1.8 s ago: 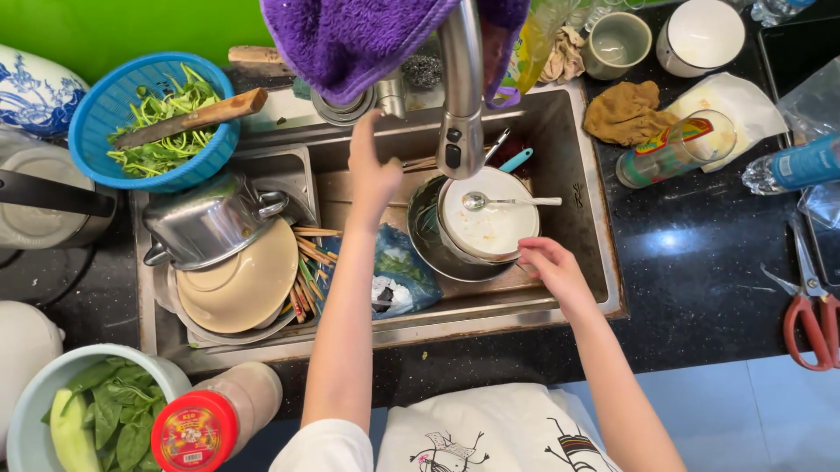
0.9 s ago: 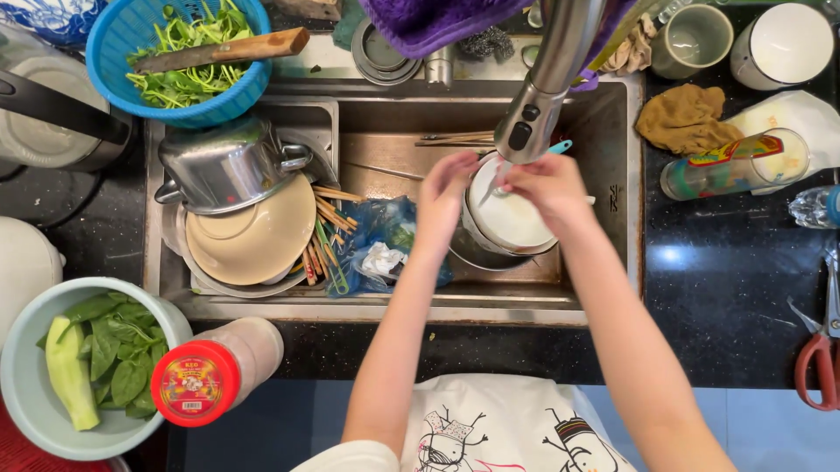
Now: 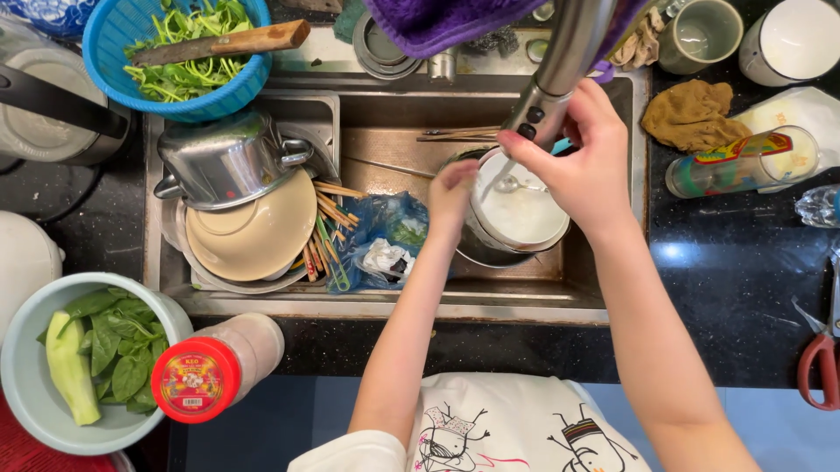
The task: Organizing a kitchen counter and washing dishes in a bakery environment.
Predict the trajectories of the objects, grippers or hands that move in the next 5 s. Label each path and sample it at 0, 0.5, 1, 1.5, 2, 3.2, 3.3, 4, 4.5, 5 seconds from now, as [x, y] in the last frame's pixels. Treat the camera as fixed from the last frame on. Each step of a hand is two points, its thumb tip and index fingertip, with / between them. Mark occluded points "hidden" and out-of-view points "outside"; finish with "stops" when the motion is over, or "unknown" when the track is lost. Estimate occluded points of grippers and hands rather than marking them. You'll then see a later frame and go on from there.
steel pull-out faucet spray head: [535, 118] [467, 149] [473, 136] [469, 134] [468, 133] [464, 135] [475, 127] [487, 119] [519, 146] [501, 176]
left hand: [472, 175]/[478, 165] [432, 179]/[436, 169] [425, 184]/[430, 175] [426, 187]/[431, 177] [427, 188]/[432, 178] [426, 192]/[431, 181] [425, 191]/[430, 182] [424, 192]/[430, 183] [429, 192]/[435, 184] [439, 191]/[445, 183]
right hand: [502, 140]/[526, 110] [453, 160]/[468, 142] [454, 152]/[470, 132] [452, 150]/[468, 127] [450, 149]/[466, 127] [446, 153]/[462, 131] [455, 143]/[472, 121] [467, 136]/[483, 112] [501, 166]/[515, 141] [485, 202]/[499, 181]

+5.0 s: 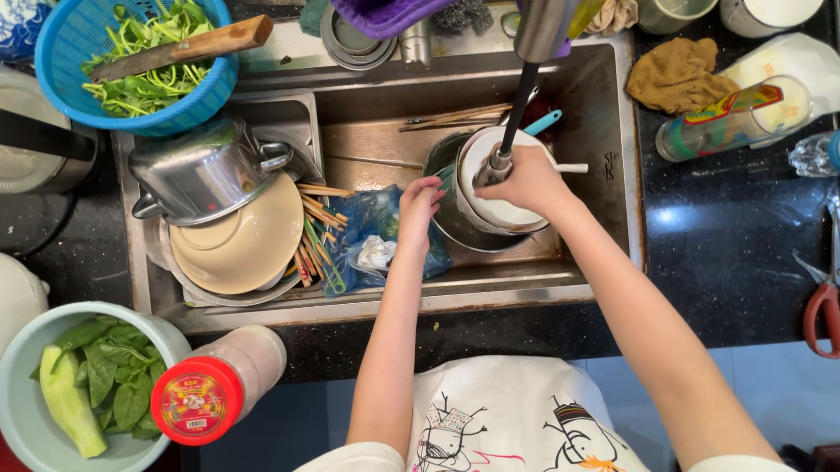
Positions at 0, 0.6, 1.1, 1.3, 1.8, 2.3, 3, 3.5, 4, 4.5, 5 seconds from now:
steel pull-out faucet spray head: [493, 168] [497, 179] [506, 134] [513, 130] [485, 161] [501, 159] [469, 161] [469, 181] [466, 181] [523, 169] [524, 161]
left hand: [432, 188]/[437, 179] [439, 204]/[445, 196] [437, 208]/[445, 200] [437, 202]/[443, 193] [440, 201]/[447, 191] [444, 206]/[453, 198] [426, 203]/[432, 193] [419, 192]/[425, 183] [418, 193]/[423, 183] [423, 202]/[429, 190] [430, 212]/[433, 201]
right hand: [480, 196]/[492, 174] [481, 205]/[497, 184] [489, 153]/[507, 137] [499, 151]/[511, 131] [465, 185]/[482, 163] [485, 183]/[505, 157] [452, 182]/[467, 162] [450, 203]/[461, 184] [449, 204]/[458, 184] [506, 193]/[520, 171] [506, 184]/[518, 158]

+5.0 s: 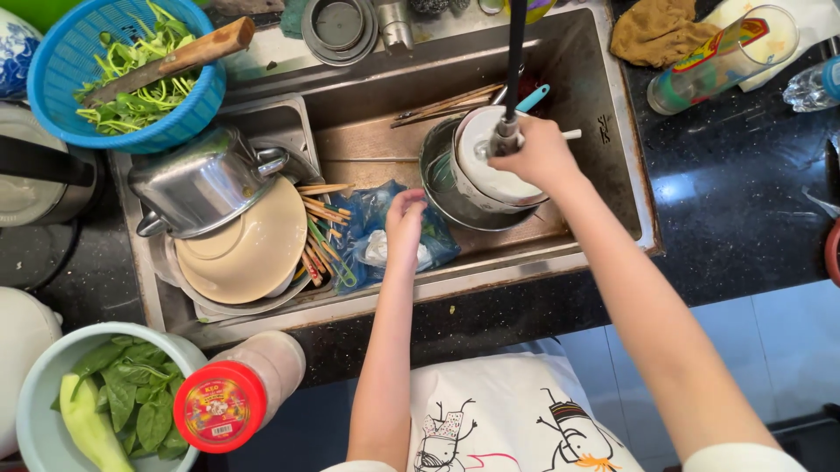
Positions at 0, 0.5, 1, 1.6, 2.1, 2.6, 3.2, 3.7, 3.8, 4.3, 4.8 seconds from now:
steel pull-out faucet spray head: [505, 139] [496, 146] [463, 146] [483, 165] [488, 167] [479, 165] [481, 165] [480, 168] [479, 166] [480, 164] [492, 169]
left hand: [421, 204]/[423, 193] [423, 201]/[425, 189] [443, 183]/[427, 150] [490, 178]/[477, 141] [499, 180]/[484, 148] [498, 179]/[477, 148] [500, 175]/[477, 144] [496, 175]/[476, 145] [496, 175]/[474, 144] [491, 176]/[470, 146] [491, 182]/[484, 147]
right hand: [490, 164]/[499, 136] [481, 172]/[493, 146] [449, 168]/[458, 141] [480, 183]/[483, 155] [490, 188]/[496, 157] [483, 178]/[476, 174] [484, 175]/[478, 175] [490, 184]/[484, 176] [488, 182]/[485, 179] [502, 183]/[502, 159] [490, 189]/[500, 150]

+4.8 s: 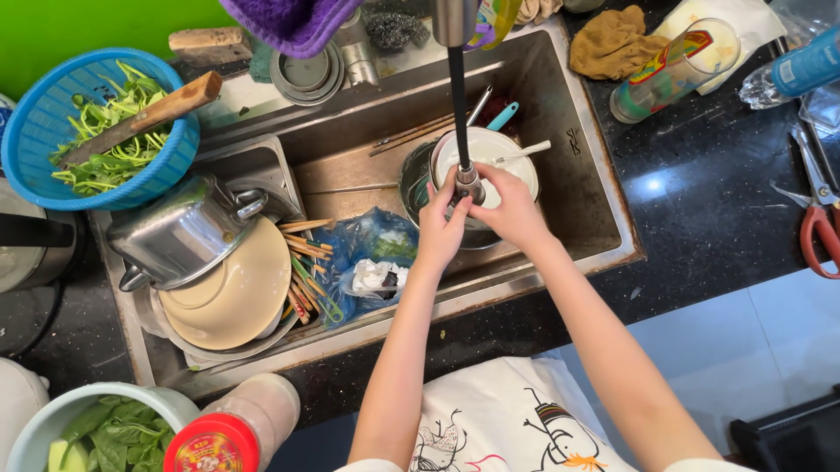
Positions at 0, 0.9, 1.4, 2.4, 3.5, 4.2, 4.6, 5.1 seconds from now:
steel pull-out faucet spray head: [467, 185] [395, 140] [395, 133] [462, 186] [489, 166] [505, 131] [497, 89] [491, 58]
steel faucet lever handle: [360, 67] [360, 67] [360, 67] [360, 67] [360, 67] [384, 39] outside outside
left hand: [468, 197]/[459, 164] [419, 204]/[420, 190] [421, 208]/[421, 192] [417, 214]/[413, 197] [431, 211]/[418, 191] [398, 111]/[351, 48] [435, 128]/[423, 99] [453, 162]/[461, 148]
right hand: [468, 205]/[474, 166] [410, 163]/[418, 133] [410, 156]/[417, 122] [449, 210]/[452, 174] [457, 190]/[456, 161] [459, 178]/[459, 140] [476, 175]/[471, 123] [498, 102]/[495, 95]

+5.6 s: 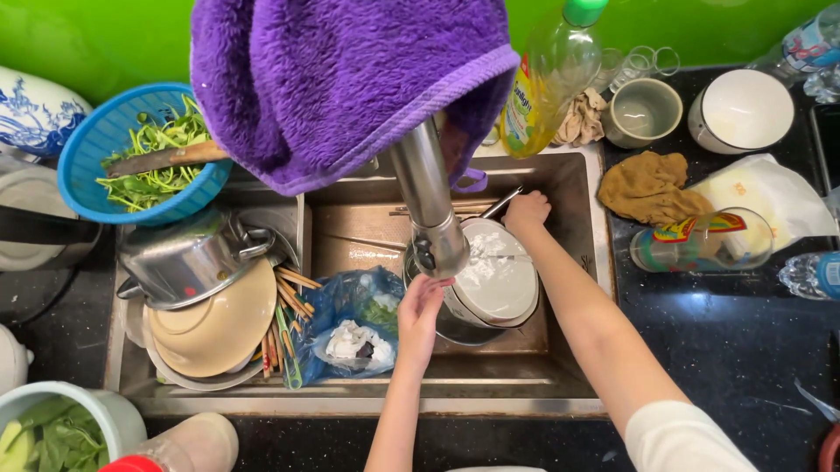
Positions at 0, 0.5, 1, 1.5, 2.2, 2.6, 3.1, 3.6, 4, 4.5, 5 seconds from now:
steel faucet lever handle: [372, 186] [372, 186] [372, 186] [372, 186] [370, 146] [389, 138] [389, 138] [394, 144] [387, 151] [415, 119] hidden
dark red mesh scrubber: [538, 221] [555, 233] [560, 297] [522, 341] stops
small bunch of wooden chopsticks: [462, 210] [501, 231] [533, 246] stops
left hand: [440, 290]/[443, 275] [457, 301]/[461, 285] [502, 269]/[524, 267] [529, 294]/[534, 293] [407, 164]/[360, 111] [430, 232]/[420, 206] [481, 228]/[481, 238] [478, 235]/[485, 251] [483, 255]/[492, 236] [486, 257]/[487, 265] [504, 335]/[472, 261]
right hand: [504, 221]/[522, 206] [554, 237]/[570, 224] [583, 315]/[600, 274] [560, 335]/[576, 302] [487, 287]/[480, 281] [451, 233]/[441, 222] [490, 197]/[481, 199] [398, 165]/[411, 183] [402, 145]/[420, 162] [523, 292]/[515, 296] [502, 349]/[549, 294]

